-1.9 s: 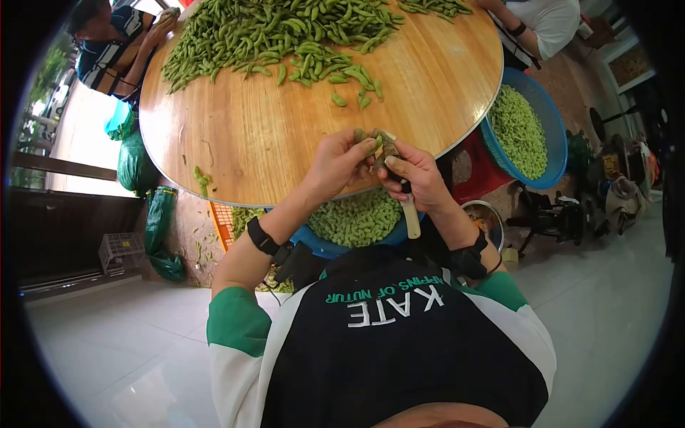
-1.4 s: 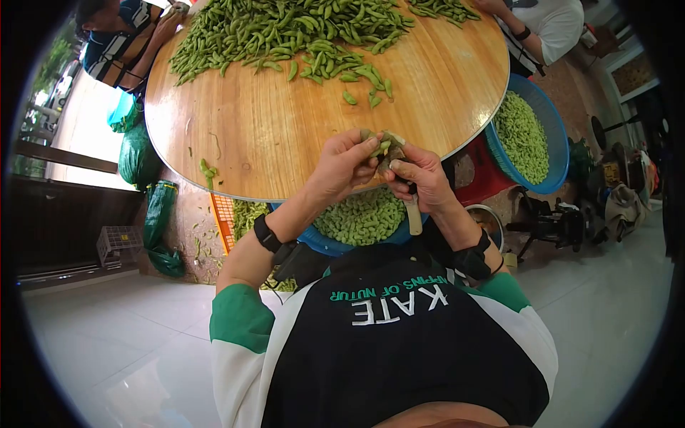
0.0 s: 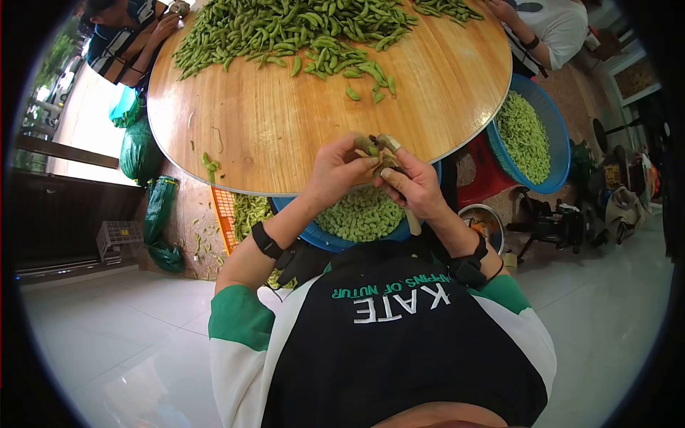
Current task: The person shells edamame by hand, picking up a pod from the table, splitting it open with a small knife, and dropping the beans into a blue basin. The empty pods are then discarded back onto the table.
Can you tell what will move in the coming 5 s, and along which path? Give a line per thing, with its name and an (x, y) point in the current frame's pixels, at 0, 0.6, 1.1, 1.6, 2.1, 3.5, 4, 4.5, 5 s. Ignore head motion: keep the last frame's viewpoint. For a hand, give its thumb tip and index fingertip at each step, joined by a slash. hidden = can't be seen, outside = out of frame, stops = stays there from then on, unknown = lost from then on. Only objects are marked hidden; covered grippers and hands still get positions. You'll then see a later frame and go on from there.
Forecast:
small knife with cream handle: (407, 203) (411, 207) (409, 207) (406, 207) (404, 207) (402, 196) (409, 195) (416, 195) (423, 195)
green edamame pod: (376, 153) (382, 158) (381, 174) (323, 176) (360, 181) hidden hidden hidden hidden
green edamame pod: (352, 94) (352, 94) (352, 94) (352, 94) (352, 94) (371, 142) (373, 165) hidden hidden
left hand: (375, 158)/(375, 149) (376, 161)/(377, 162) (375, 174)/(377, 177) (318, 174)/(327, 167) (354, 182)/(362, 181) (364, 144)/(365, 146) (358, 150)/(363, 149) (306, 209)/(303, 207) (372, 98)/(366, 93)
right hand: (388, 172)/(376, 160) (391, 177)/(376, 160) (385, 195)/(385, 166) (416, 159)/(417, 149) (371, 185)/(369, 178) (387, 157)/(367, 140) (382, 168)/(371, 149) (396, 162)/(396, 145) (377, 206)/(375, 196)

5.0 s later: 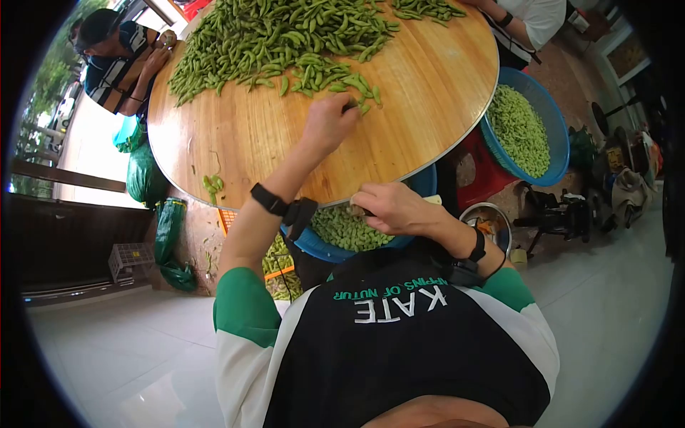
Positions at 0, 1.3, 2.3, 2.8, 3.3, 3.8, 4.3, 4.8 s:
small knife with cream handle: (412, 202) (416, 190) (414, 187) (411, 195) (398, 210) (397, 214) (396, 212) hidden
short green edamame pod: (363, 108) (279, 152) stops
green edamame pod: hidden hidden hidden (381, 134) (363, 153) (366, 154) (365, 152) (369, 175)
left hand: (356, 111)/(350, 106) (370, 124)/(361, 120) (349, 84)/(354, 77) (373, 140)/(375, 146) (355, 162)/(355, 164) (358, 166)/(358, 167) (350, 153)/(359, 158) (365, 186)/(357, 190)
right hand: (369, 217)/(365, 207) (397, 150)/(389, 139) (394, 150)/(388, 135) (399, 150)/(378, 136) (379, 167)/(360, 154) (384, 159)/(363, 153) (383, 163)/(367, 155) (377, 180)/(377, 159)

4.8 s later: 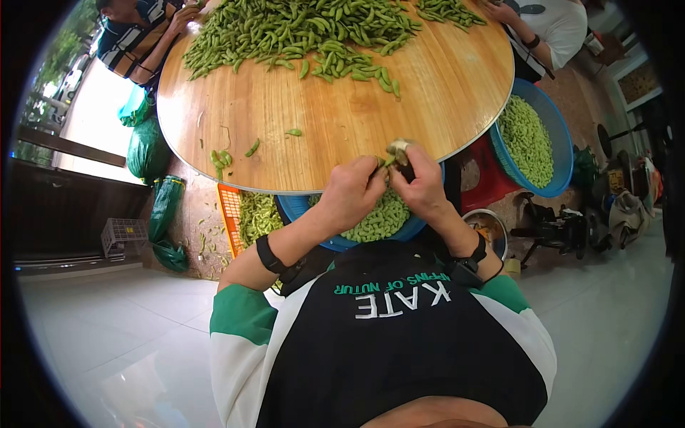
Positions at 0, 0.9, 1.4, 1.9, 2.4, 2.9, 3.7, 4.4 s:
small knife with cream handle: hidden hidden hidden (438, 177) (439, 175) (437, 181) (406, 201) (403, 205)
green edamame pod: (386, 162) (382, 191) hidden hidden hidden hidden hidden hidden
bunch of green edamame pods: (353, 66) (353, 66) (353, 66) (372, 84) (392, 115) (374, 109) stops
green edamame pod: hidden hidden hidden hidden hidden (414, 111) (377, 145) (375, 152)
left hand: (382, 172)/(374, 176) (377, 209)/(376, 195) (302, 73)/(297, 70) (364, 72)/(353, 58) (404, 85)/(413, 80) (408, 103)/(410, 102) (371, 156)/(370, 157) (367, 163)/(367, 165)
right hand: (394, 168)/(395, 147) (392, 191)/(392, 181) (387, 201)/(387, 191) (427, 146)/(425, 143) (440, 140)/(427, 130) (439, 141)/(428, 124) (392, 163)/(377, 148) (388, 166)/(373, 157)

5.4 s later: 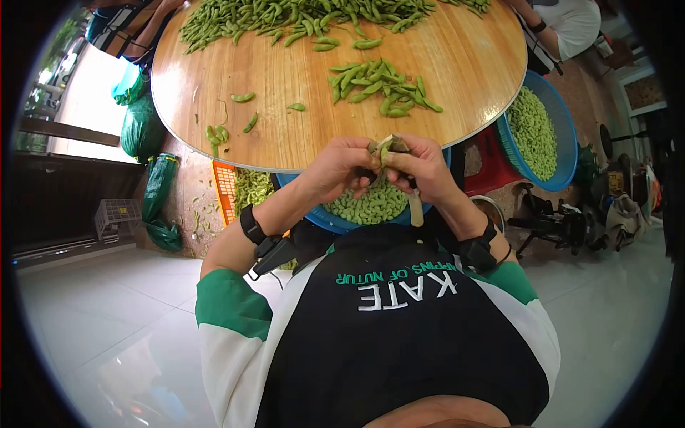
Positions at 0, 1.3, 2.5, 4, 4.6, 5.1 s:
small knife with cream handle: (412, 190) (400, 185) (421, 181) (431, 194) hidden hidden
green edamame pod: hidden hidden (350, 73) (397, 125) (395, 143) (387, 173)
left hand: (374, 158)/(378, 162) (295, 113)/(295, 104) (347, 81)/(340, 70) (382, 136)/(377, 124) (384, 156)/(378, 163) (382, 180)/(384, 182)
right hand: (390, 157)/(384, 159) (369, 153)/(362, 154) (407, 140)/(394, 123) (415, 134)/(399, 130) (402, 148)/(402, 126) (401, 172)/(401, 160)

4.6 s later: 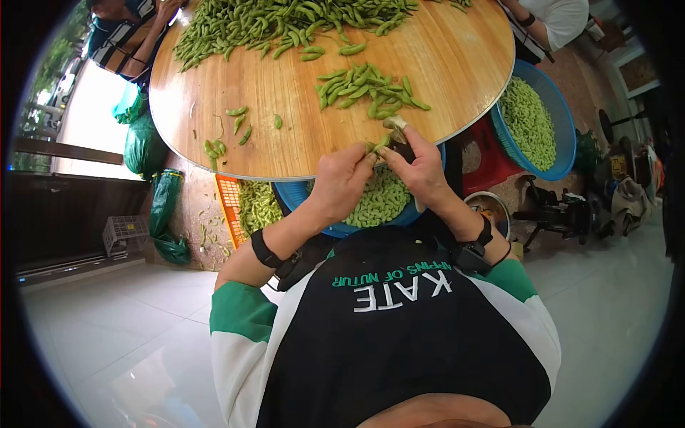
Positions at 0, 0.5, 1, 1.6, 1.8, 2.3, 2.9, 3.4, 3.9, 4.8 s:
small knife with cream handle: hidden hidden hidden (414, 189) (401, 183) (398, 187) (409, 192) (408, 191) hidden hidden
green edamame pod: (381, 144) (377, 175) (374, 174) hidden hidden hidden hidden hidden hidden hidden
curved green edamame pod: hidden hidden hidden (317, 95) (304, 106) (269, 137) stops
green edamame pod: hidden hidden hidden hidden (324, 98) (360, 126) (373, 131) (375, 129) (379, 146) (383, 173)
left hand: (372, 158)/(367, 165) (373, 181)/(375, 183) (365, 186)/(363, 176) (313, 103)/(304, 98) (316, 114)/(312, 110) (353, 139)/(351, 134) (360, 141)/(362, 137) (359, 135)/(363, 142) (373, 160)/(364, 163) (376, 197)/(379, 178)
right hand: (389, 148)/(387, 127) (390, 172)/(388, 160) (389, 172)/(388, 161) (392, 166)/(378, 148) (377, 145)/(360, 127) (378, 143)/(356, 130) (390, 144)/(368, 131) (389, 144)/(371, 133) (385, 154)/(386, 131) (398, 174)/(403, 166)

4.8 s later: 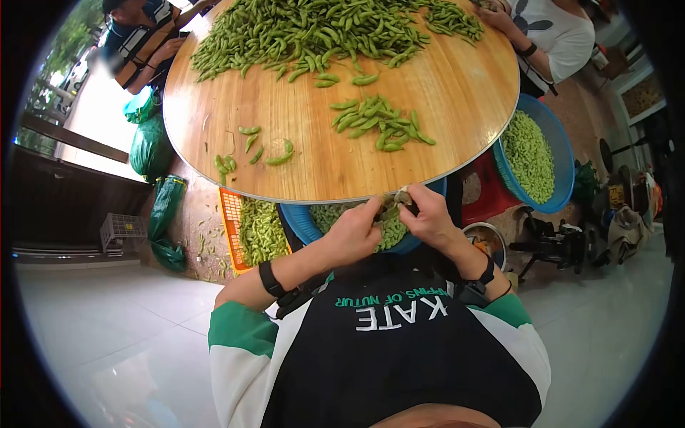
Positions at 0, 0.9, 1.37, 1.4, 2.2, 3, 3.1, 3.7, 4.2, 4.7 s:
small knife with cream handle: hidden (415, 210) (409, 213) (409, 213) (413, 225) (404, 213) (408, 215) hidden hidden (411, 214)
green edamame pod: hidden (356, 132) (384, 151) (385, 150) (384, 162) (383, 158) (381, 164) (380, 206) (321, 156) hidden
left hand: (378, 226)/(382, 209) (352, 114)/(350, 111) (373, 157)/(374, 154) (374, 158)/(374, 154) (371, 171)/(367, 167) (373, 169)/(369, 168) (373, 176)/(369, 175) (372, 222)/(374, 210) (308, 163)/(309, 156) (330, 95)/(327, 94)
right hand: (400, 206)/(406, 198) (405, 171)/(391, 153) (400, 168)/(383, 156) (400, 169)/(383, 157) (402, 172)/(383, 162) (389, 176)/(378, 165) (388, 174)/(385, 157) (394, 199)/(396, 190) (381, 216)/(377, 209) (393, 189)/(379, 168)

